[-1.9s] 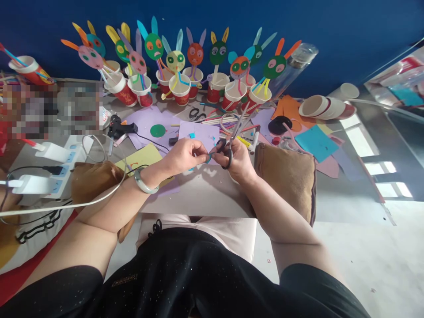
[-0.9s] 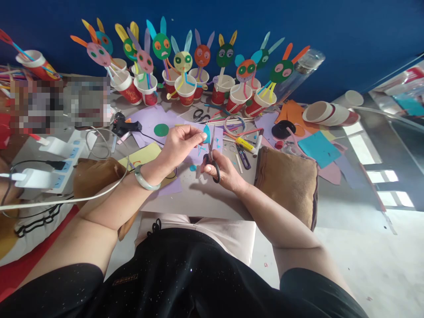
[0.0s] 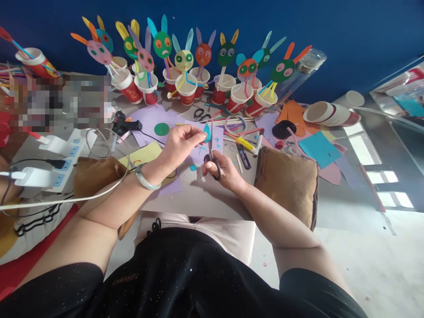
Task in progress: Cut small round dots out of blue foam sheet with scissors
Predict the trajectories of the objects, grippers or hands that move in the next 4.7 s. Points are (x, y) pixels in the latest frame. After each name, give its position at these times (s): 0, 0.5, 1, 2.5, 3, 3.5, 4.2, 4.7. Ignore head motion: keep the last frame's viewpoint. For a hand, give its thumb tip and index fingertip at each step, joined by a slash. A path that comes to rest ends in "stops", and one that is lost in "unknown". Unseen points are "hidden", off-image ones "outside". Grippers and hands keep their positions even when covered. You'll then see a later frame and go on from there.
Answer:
black-handled scissors: (211, 155) (211, 155) (211, 154) (236, 145) (233, 143) (230, 139) (225, 146) (220, 147)
blue foam piece, roughly round: (207, 133) (206, 133) (206, 132) (213, 159) (223, 159) (234, 159) stops
squarish blue foam scrap: (203, 140) (203, 140) (203, 140) (203, 140) (203, 140) (203, 140) (205, 152) hidden
left hand: (211, 133)/(204, 139) (212, 132)/(204, 139) (211, 132)/(204, 138) (221, 159)/(209, 160) (196, 156)/(205, 146) (202, 161)/(210, 159) (196, 152)/(200, 152) (194, 165)/(202, 173)
right hand: (203, 163)/(209, 166) (203, 161)/(208, 168) (202, 160)/(210, 167) (211, 154)/(225, 147) (231, 154)/(234, 148) (220, 145)/(230, 142) (217, 156)/(224, 150) (221, 156)/(224, 149)

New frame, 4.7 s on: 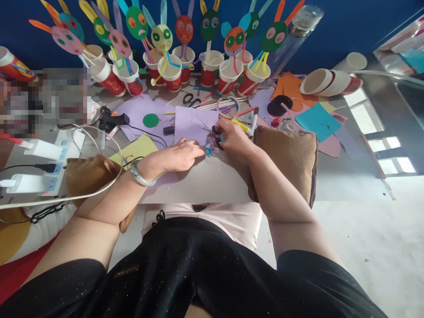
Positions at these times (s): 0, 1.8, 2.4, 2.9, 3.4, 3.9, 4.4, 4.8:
black-handled scissors: (213, 132) (213, 133) (212, 133) (212, 133) (241, 111) (235, 113) (215, 132) (223, 127)
blue foam piece, roughly round: (223, 139) (223, 139) (223, 139) (223, 139) (223, 139) (223, 139) (214, 138) (208, 137)
small blue foam dot: (187, 157) (187, 157) (187, 157) (187, 157) (190, 150) (193, 142) (197, 134) (204, 137)
left hand: (188, 154)/(198, 161) (194, 178)/(214, 172) (196, 177)/(200, 178) (182, 149)/(187, 153) (183, 151)/(184, 152) (186, 150)/(187, 153) (197, 134)/(195, 134) (212, 138)/(201, 138)
right hand: (215, 142)/(217, 134) (211, 141)/(217, 135) (211, 141)/(217, 135) (210, 141)/(217, 134) (221, 115)/(231, 115) (214, 121)/(226, 117) (197, 147)/(212, 134) (201, 141)/(216, 131)

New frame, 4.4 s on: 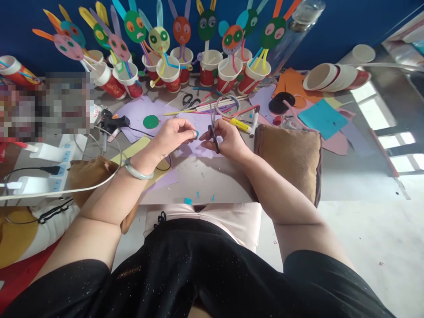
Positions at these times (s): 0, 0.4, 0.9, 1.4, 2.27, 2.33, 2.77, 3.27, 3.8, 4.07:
black-handled scissors: (214, 132) (222, 126) (227, 123) (228, 123) (234, 117) (234, 117) (218, 136) (214, 147) (226, 128) (234, 120)
blue foam piece, roughly round: (213, 139) (206, 137) (205, 136) (206, 134) (210, 129) (210, 130) (222, 139) (217, 144) (201, 131) (203, 129)
small blue foam dot: (196, 134) (203, 138) (204, 137) (206, 135) (205, 157) (203, 163) (201, 170) stops
left hand: (197, 134)/(194, 134) (211, 138)/(201, 138) (208, 137)/(202, 140) (215, 137)/(204, 140) (203, 155)/(200, 161) (202, 160)/(199, 166) (203, 126)/(204, 144) (207, 132)/(204, 142) (208, 127)/(199, 133) (213, 128)/(201, 134)
right hand: (196, 147)/(211, 134) (200, 141)/(215, 131) (201, 139)/(216, 132) (203, 137)/(218, 130) (208, 127)/(222, 125) (207, 128)/(222, 124) (207, 137)/(216, 135) (207, 143)/(209, 141) (206, 133)/(219, 130) (206, 130)/(224, 124)

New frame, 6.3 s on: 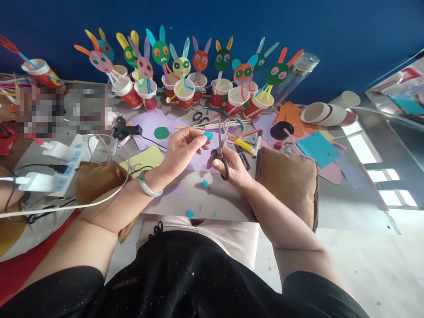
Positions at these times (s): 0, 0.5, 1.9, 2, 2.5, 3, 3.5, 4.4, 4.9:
right hand: (210, 161)/(213, 162) (205, 164)/(210, 166) stops

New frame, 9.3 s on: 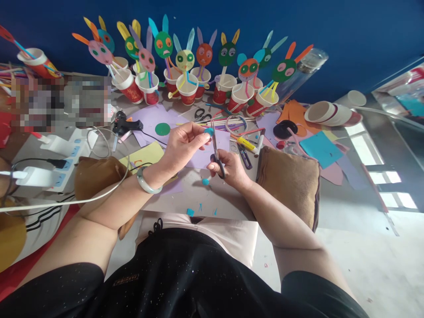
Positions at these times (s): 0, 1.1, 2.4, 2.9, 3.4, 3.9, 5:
left hand: (216, 133)/(206, 137) (213, 135)/(206, 138) (198, 141)/(195, 143) (196, 141)/(195, 142) (197, 141)/(195, 141) (204, 140)/(203, 135) (215, 140)/(207, 143)

